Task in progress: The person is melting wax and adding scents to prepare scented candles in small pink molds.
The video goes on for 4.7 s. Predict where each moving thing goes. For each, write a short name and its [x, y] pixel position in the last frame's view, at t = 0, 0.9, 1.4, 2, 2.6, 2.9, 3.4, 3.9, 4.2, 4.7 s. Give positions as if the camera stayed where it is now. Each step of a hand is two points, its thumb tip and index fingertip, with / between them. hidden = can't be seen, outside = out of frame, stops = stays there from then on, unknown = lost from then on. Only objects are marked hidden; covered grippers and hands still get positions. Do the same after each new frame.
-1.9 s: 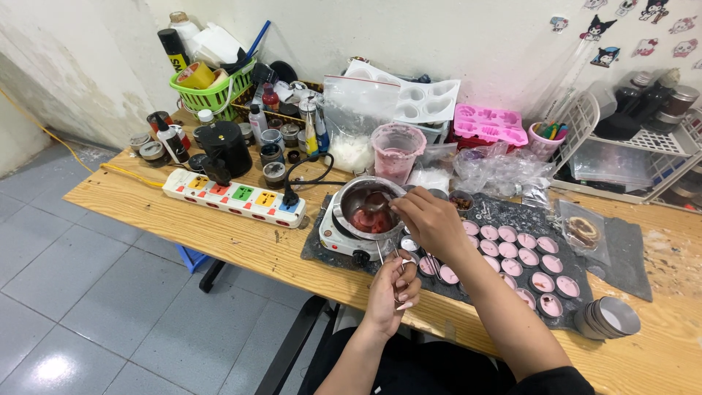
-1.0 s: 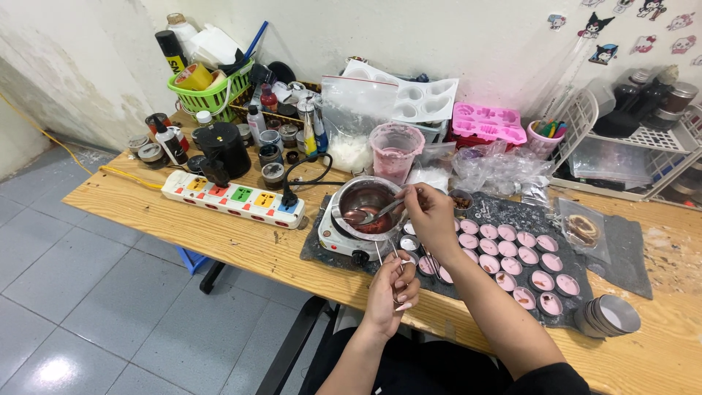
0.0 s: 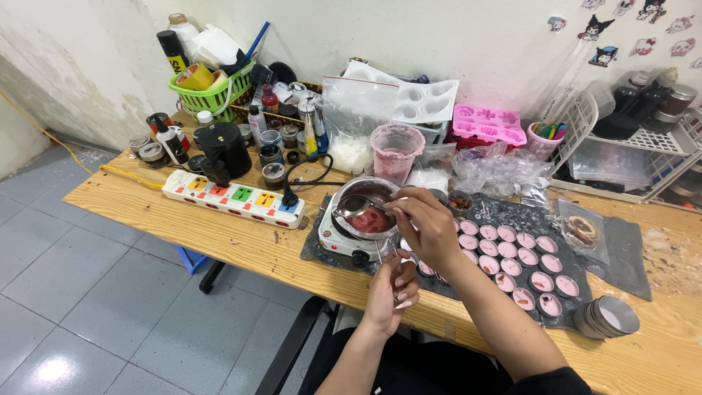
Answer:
metal spoon: [365, 204] [366, 202] [393, 218] stops
metal tweezers: [431, 263] [431, 263] [431, 263] [430, 244] [412, 207] [378, 203] [374, 209] [361, 215] [399, 209] [538, 198]
right hand: [395, 209]/[390, 203] [391, 214]/[387, 207] [406, 196]/[404, 187] [424, 255]/[439, 257] [418, 216]/[411, 193] [390, 211]/[393, 202] [387, 216]/[389, 206] [385, 227]/[374, 215] [409, 218]/[410, 213] [533, 216]/[526, 209]

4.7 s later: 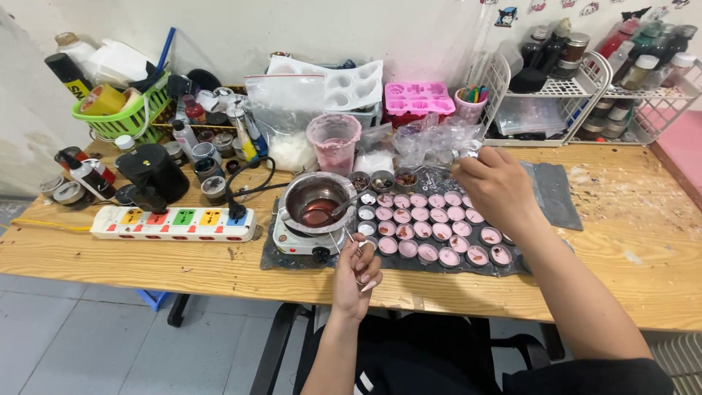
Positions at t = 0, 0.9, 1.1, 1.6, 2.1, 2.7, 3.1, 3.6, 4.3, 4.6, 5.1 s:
metal tweezers: [461, 162] hidden hidden hidden hidden [442, 160] [447, 162] [408, 181] [409, 181] [408, 165] [353, 176]
pink tealight candle: [386, 200] [386, 200] [386, 200] [386, 200] [386, 200] [386, 200] [386, 200] [386, 200] [386, 194] [366, 177] [329, 205]
right hand: [462, 180]/[455, 174] [442, 187]/[444, 188] [439, 185]/[439, 185] [443, 181]/[441, 178] [444, 182]/[438, 180] [431, 166]/[429, 158] [441, 152]/[439, 160] [398, 179]/[404, 178] [406, 175]/[410, 172] [404, 161]/[409, 155] [350, 172]/[356, 163]

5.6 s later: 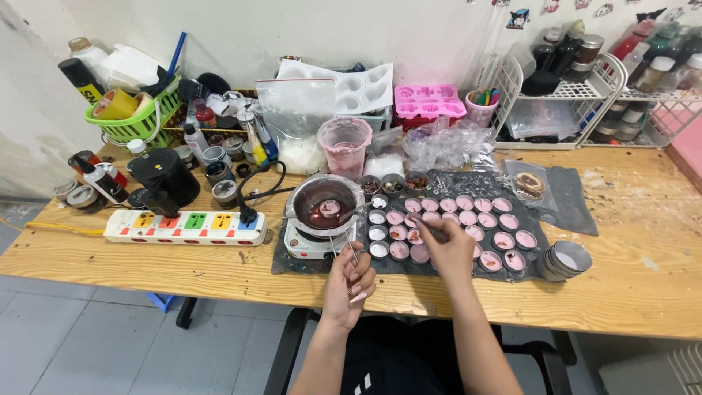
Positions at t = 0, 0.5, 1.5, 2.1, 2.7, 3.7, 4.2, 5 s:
metal tweezers: [426, 225] [412, 238] stops
pink tealight candle: [457, 262] [457, 262] [466, 257] [466, 257] [470, 253] [483, 248] [482, 253] hidden
left hand: [349, 250]/[360, 249] [351, 250]/[362, 249] [355, 250]/[366, 249] [326, 249]/[348, 248] [384, 319]/[384, 279] [472, 266]/[470, 242] [477, 269]/[473, 243] [482, 265]/[475, 234]
right hand: [422, 228]/[427, 223] [406, 238]/[419, 237] [451, 266]/[460, 250] [448, 270]/[458, 251] [464, 270]/[473, 256] [478, 260]/[486, 244] [490, 252]/[499, 228] [468, 194]/[463, 177]

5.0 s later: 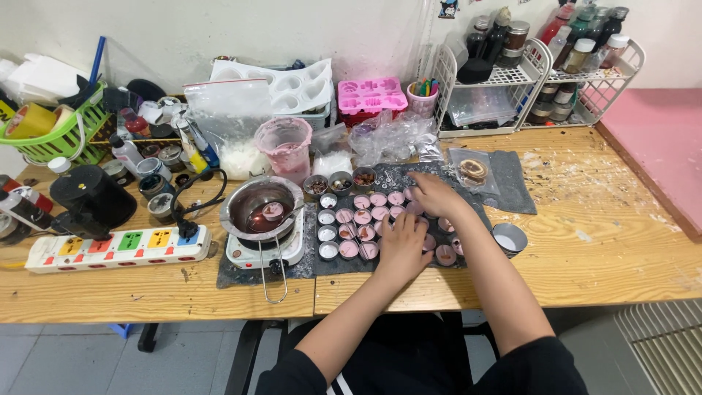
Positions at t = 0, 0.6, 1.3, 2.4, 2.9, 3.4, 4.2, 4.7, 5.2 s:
metal spoon: [290, 213] [290, 213] [290, 213] [290, 213] [290, 213] [290, 213] [284, 212] [296, 208] [277, 200]
left hand: [431, 253]/[422, 224] [433, 251]/[430, 222] [436, 271]/[437, 223] [454, 263]/[448, 223] [464, 256]/[449, 223] [407, 287]/[407, 250] [300, 258]/[311, 254] [303, 255]/[313, 250] [311, 258]/[318, 252]
right hand: [415, 185]/[410, 168] [441, 242]/[444, 217] [448, 264]/[439, 212] [469, 242]/[458, 205] [454, 208]/[457, 182] [410, 206]/[402, 185] [302, 193]/[299, 192] [320, 179]/[314, 187] [300, 195]/[297, 191]

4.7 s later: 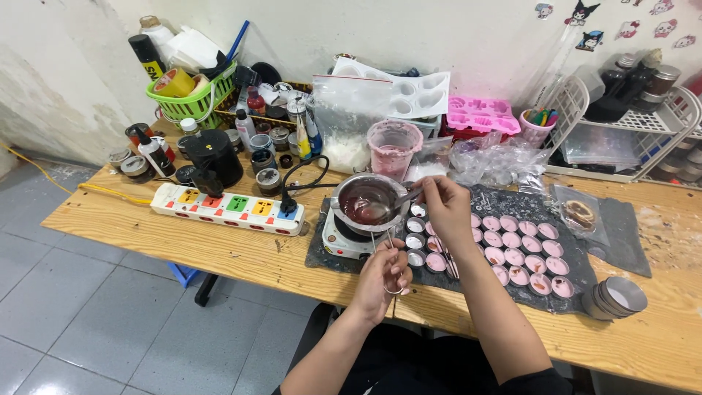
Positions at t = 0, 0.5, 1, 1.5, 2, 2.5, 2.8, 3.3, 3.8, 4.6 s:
metal spoon: [395, 203] [393, 191] [379, 198] [379, 197] [380, 198] [379, 204] [377, 200] [375, 204] [374, 203] [375, 196]
right hand: [424, 181]/[413, 187] [412, 192]/[410, 187] [399, 205]/[397, 197] [394, 217]/[391, 207] [394, 215]/[392, 206] [400, 212]/[396, 207] [397, 211]/[394, 206] [397, 211]/[394, 206] [394, 213]/[391, 206] [391, 211]/[388, 203]

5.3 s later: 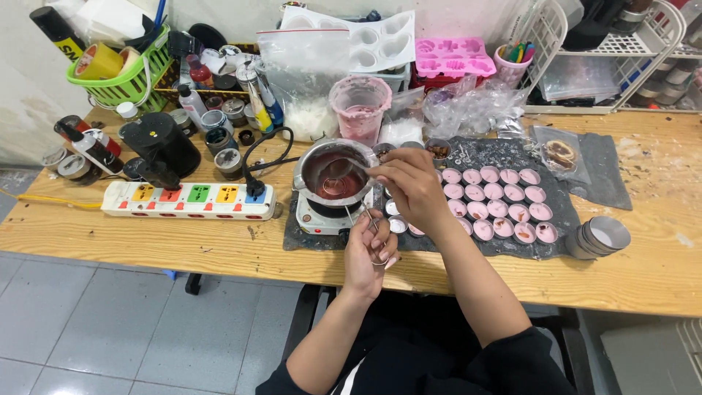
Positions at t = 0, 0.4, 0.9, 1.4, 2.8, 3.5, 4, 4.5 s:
metal spoon: [352, 166] [373, 163] [355, 178] [362, 172] [357, 175] [360, 179] [354, 180] [352, 175]
left hand: [364, 218]/[379, 219] [371, 222]/[386, 221] [372, 225]/[388, 222] [372, 225]/[387, 223] [376, 226]/[388, 223] [376, 228]/[388, 224] stops
right hand: [377, 179]/[371, 171] [407, 178]/[401, 174] [377, 195]/[371, 185] [386, 189]/[381, 179] [375, 193]/[369, 184] [380, 190]/[374, 182] [376, 199]/[366, 186] [367, 177]/[365, 172]

